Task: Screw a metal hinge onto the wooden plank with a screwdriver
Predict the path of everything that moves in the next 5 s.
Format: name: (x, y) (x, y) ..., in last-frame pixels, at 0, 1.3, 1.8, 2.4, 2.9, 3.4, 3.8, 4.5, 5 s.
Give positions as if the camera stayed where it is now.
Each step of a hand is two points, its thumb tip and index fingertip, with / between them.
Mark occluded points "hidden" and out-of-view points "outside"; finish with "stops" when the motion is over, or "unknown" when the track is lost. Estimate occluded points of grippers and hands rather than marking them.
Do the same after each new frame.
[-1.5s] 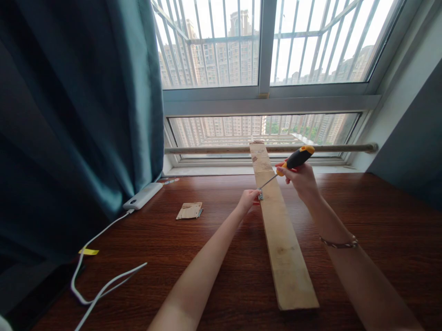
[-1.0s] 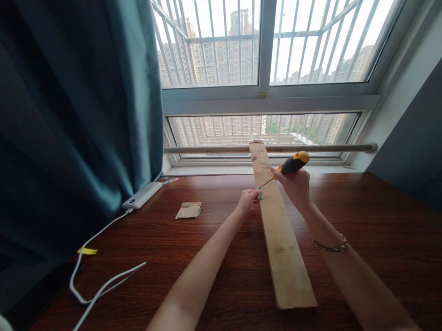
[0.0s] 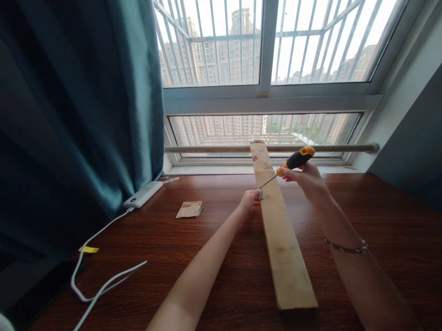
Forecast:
yellow and black screwdriver: (289, 165) (289, 166) (292, 164) (287, 168) (286, 169) (284, 170) (284, 168) (279, 168) (278, 171)
right hand: (279, 168)/(286, 166) (278, 171)/(281, 163) (281, 165)/(288, 168) (277, 170)/(285, 173) (274, 175)/(279, 171) (273, 172)/(283, 173) (278, 175)/(283, 167) (273, 171)/(285, 158) (269, 174)/(282, 154)

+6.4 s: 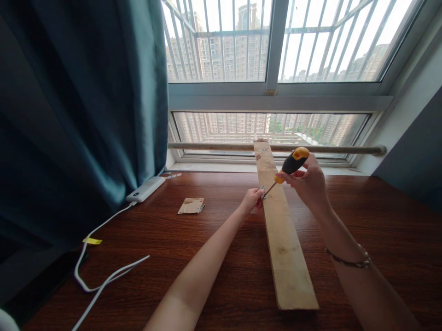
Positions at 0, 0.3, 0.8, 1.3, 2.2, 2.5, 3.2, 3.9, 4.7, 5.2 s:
yellow and black screwdriver: (287, 169) (286, 167) (288, 166) (312, 170) (311, 211) stops
right hand: (277, 173)/(293, 154) (279, 171)/(287, 158) (281, 171)/(295, 154) (305, 164)/(313, 154) (303, 203)/(307, 199) (302, 203)/(310, 201) (265, 197)/(265, 196) (265, 196)/(265, 196) (263, 195)/(264, 195) (266, 185)/(265, 184)

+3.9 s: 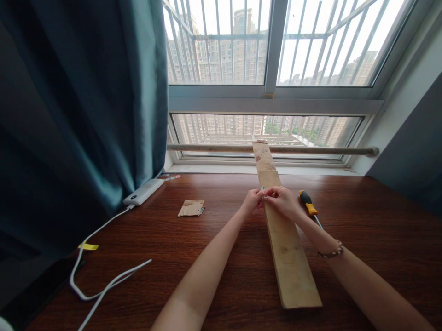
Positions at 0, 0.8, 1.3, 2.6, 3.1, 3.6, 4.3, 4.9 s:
small metal hinge: (263, 192) (262, 192) (264, 194) (260, 193) (213, 210) (182, 209) stops
small dark screws: hidden hidden (266, 186) (276, 179) (241, 200) (204, 208) stops
left hand: (266, 191)/(265, 198) (266, 190)/(265, 198) (266, 190)/(265, 198) (260, 188)/(260, 195) (217, 206)/(218, 213) (190, 207)/(186, 211) (188, 208)/(185, 214) (189, 209)/(186, 215)
right hand: (266, 196)/(266, 196) (265, 196)/(265, 196) (267, 186)/(266, 185) (276, 174)/(274, 180) (238, 201)/(238, 200) (202, 207)/(206, 204) (203, 206)/(207, 204) (210, 214)/(212, 212)

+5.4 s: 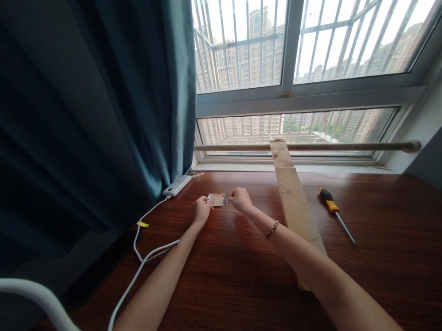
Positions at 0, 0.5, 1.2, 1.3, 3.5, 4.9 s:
yellow and black screwdriver: (333, 207) (333, 207) (333, 207) (333, 207) (335, 201) (238, 206)
long wooden plank: (298, 213) (298, 213) (298, 213) (298, 213) (199, 179) (193, 188)
left hand: (214, 198)/(212, 203) (218, 197)/(214, 202) (259, 196)/(256, 200) (275, 196)/(274, 203) (215, 186)/(204, 175) (238, 207)/(230, 208)
right hand: (232, 198)/(231, 198) (297, 207)/(293, 212) (317, 221)/(307, 220) (319, 222)/(306, 221) (322, 211)/(327, 212) unknown

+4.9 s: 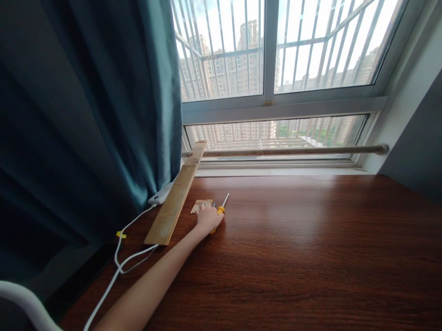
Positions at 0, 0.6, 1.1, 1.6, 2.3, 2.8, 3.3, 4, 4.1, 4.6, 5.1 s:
left hand: (224, 213)/(216, 214) (220, 215)/(214, 215) (222, 219)/(213, 218) (218, 224)/(208, 222) (236, 227)/(229, 212) (270, 242)/(266, 215) (273, 260)/(281, 237) (275, 258)/(288, 260) stops

